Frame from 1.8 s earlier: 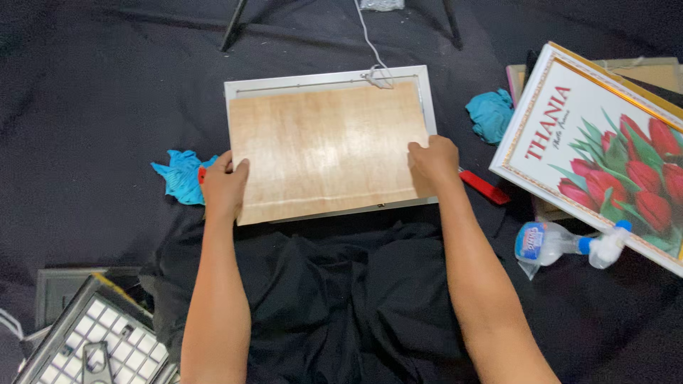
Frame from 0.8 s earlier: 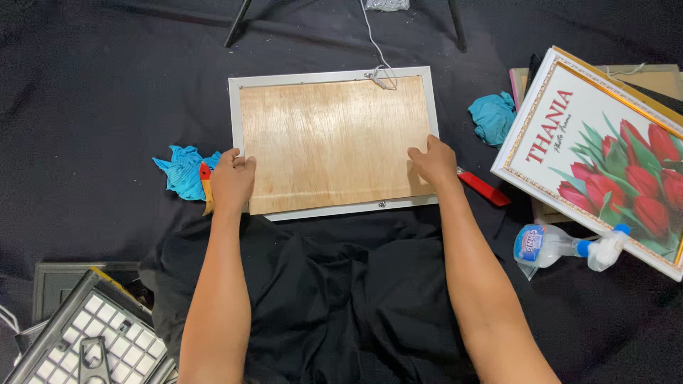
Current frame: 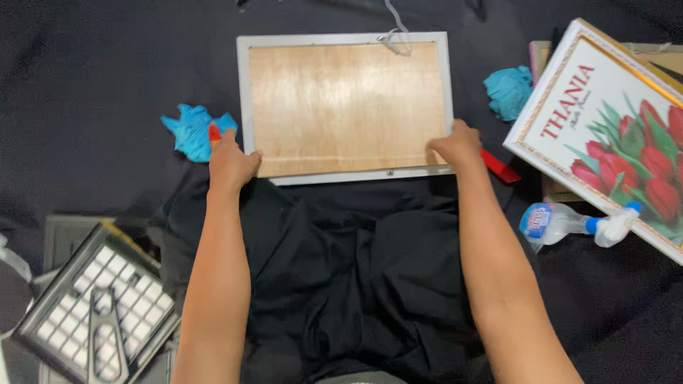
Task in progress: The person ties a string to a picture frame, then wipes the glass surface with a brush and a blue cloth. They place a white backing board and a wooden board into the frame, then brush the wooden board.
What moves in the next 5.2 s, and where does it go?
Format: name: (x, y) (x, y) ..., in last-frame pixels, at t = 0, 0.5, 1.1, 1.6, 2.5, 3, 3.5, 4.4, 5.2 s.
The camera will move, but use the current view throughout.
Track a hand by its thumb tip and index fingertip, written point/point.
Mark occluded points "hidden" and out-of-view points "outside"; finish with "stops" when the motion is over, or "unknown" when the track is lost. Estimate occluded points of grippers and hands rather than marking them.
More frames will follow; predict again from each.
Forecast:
paintbrush with red-tipped wooden handle: (215, 138) (215, 138) (215, 138) (215, 138) (215, 138) (215, 138) (215, 138) (215, 138) (229, 140)
left hand: (259, 150)/(230, 127) (260, 163)/(259, 154) (261, 166)/(257, 133) (276, 164)/(259, 136) (297, 161)/(271, 133) (309, 160)/(278, 120) (313, 168)/(275, 128) (323, 138)/(283, 104) (237, 140)/(221, 130)
right hand: (430, 144)/(449, 127) (417, 158)/(451, 135) (412, 161)/(441, 132) (420, 151)/(436, 123) (387, 147)/(419, 112) (372, 151)/(409, 121) (380, 121)/(417, 94) (389, 125)/(412, 98) (388, 124)/(414, 97)

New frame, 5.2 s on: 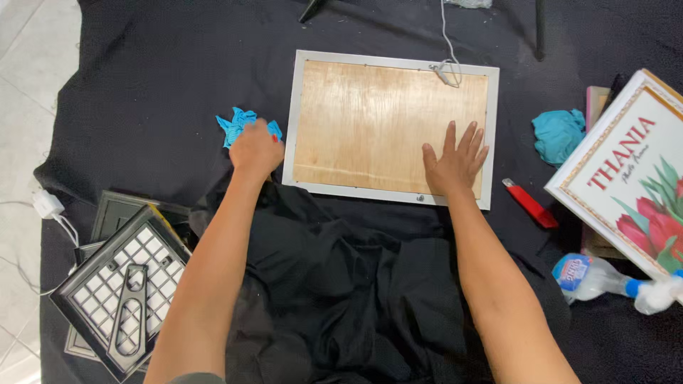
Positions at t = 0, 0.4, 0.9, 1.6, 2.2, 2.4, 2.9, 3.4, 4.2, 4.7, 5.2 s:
paintbrush with red-tipped wooden handle: (271, 144) (256, 137) (391, 202) (395, 175) (497, 163) (445, 169) (382, 171) (321, 67) (486, 93) (496, 134) (494, 178)
left hand: (277, 143)/(263, 132) (267, 140)/(253, 133) (394, 188)/(387, 171) (322, 173)/(308, 173) (317, 172)/(306, 147) (310, 164)/(285, 122) (306, 165)/(274, 114) (313, 169)/(281, 118) (309, 168)/(276, 118) (302, 167)/(271, 118) (301, 163)/(269, 112)
right hand: (425, 148)/(454, 124) (438, 147)/(460, 123) (382, 202)/(381, 187) (388, 169)/(387, 159) (484, 153)/(481, 150) (449, 164)/(448, 158) (395, 170)/(393, 167) (343, 71)/(344, 78) (505, 85)/(507, 86) (499, 131)/(503, 136) (506, 176)/(508, 174)

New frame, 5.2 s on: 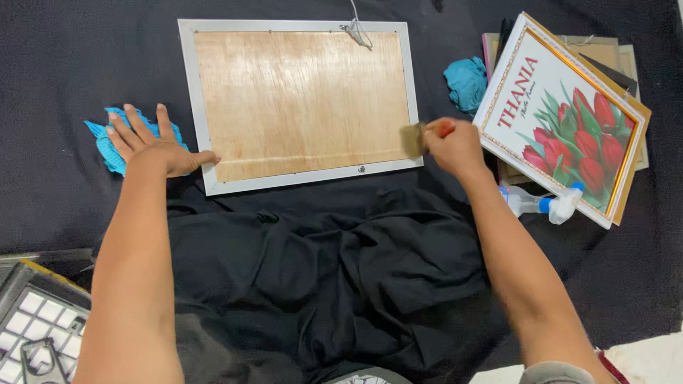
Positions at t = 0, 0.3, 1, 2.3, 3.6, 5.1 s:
paintbrush with red-tipped wooden handle: (424, 135) (444, 123) (420, 140) (377, 130) (255, 116) hidden
left hand: (219, 157)/(161, 104) (219, 157)/(159, 101) (213, 159)/(153, 104) (215, 160)/(154, 106) (232, 160)/(173, 110) (243, 163)/(200, 118)
right hand: (430, 130)/(431, 127) (435, 127)/(434, 133) (407, 154)/(424, 147) (378, 113)/(380, 119) (255, 101)/(257, 108) (421, 170)/(433, 171)

